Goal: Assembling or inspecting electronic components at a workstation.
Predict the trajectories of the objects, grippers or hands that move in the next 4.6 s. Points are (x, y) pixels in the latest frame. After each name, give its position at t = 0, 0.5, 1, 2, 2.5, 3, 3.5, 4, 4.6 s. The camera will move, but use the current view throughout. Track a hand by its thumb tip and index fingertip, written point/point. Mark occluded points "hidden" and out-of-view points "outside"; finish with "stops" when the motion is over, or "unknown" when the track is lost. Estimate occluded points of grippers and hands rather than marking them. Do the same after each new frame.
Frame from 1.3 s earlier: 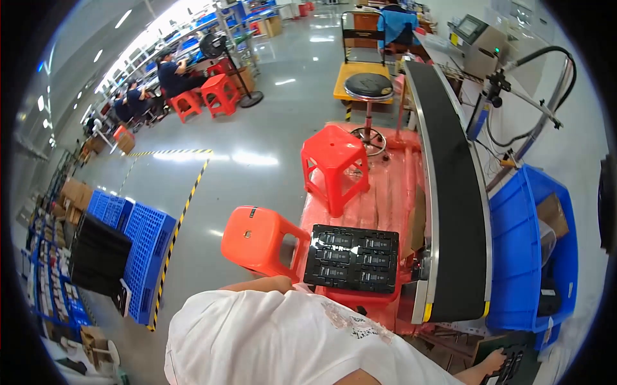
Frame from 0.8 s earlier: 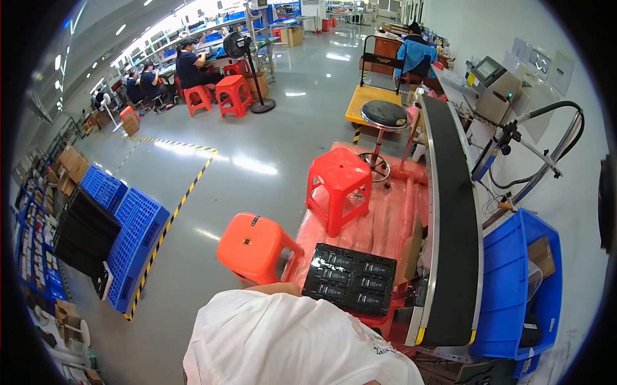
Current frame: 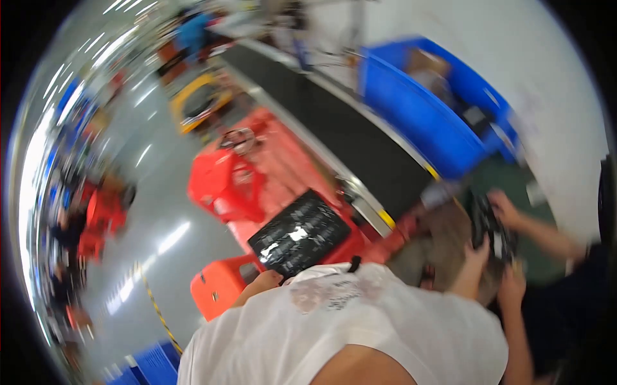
black battery tray with white label: (490, 227) (477, 239) (472, 239) (367, 262) (256, 250) (306, 243) (311, 242) (308, 244) (306, 244)
left hand: (285, 278)/(281, 278) (291, 262)/(290, 260) (346, 246)/(348, 242) (293, 257)/(301, 253) (215, 250)/(218, 251) (268, 227)/(263, 219) (269, 230)/(269, 223) (266, 234)/(269, 228) (257, 237)/(259, 241)
right hand: (479, 230)/(478, 226) (465, 257)/(468, 254) (462, 268)/(464, 262) (365, 331)/(372, 303) (269, 295)/(273, 284) (291, 279)/(299, 293) (298, 280)/(297, 294) (297, 283)/(299, 300) (354, 229)/(358, 229)

